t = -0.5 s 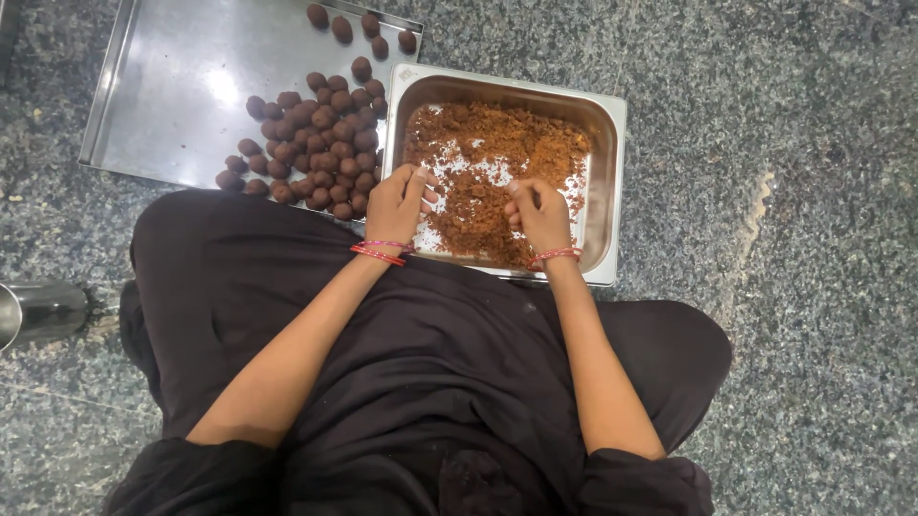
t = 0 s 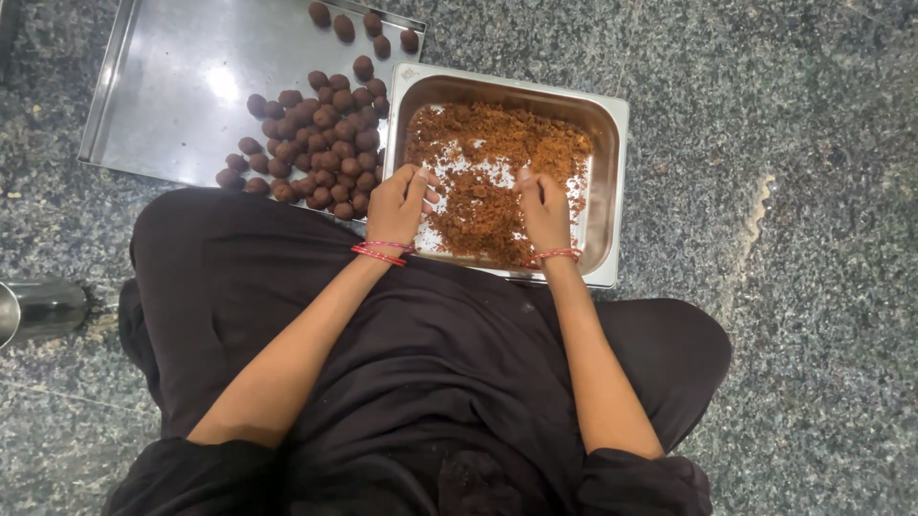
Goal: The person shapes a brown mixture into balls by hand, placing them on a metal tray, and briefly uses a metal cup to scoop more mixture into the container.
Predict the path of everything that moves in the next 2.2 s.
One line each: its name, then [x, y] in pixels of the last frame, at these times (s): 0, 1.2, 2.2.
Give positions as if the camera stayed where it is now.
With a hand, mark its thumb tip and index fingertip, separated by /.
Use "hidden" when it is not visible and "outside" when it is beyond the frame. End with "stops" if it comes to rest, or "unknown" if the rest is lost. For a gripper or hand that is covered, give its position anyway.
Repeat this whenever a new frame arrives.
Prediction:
right hand: [519, 174]/[517, 195] [514, 183]/[508, 195] [497, 192]/[503, 204]

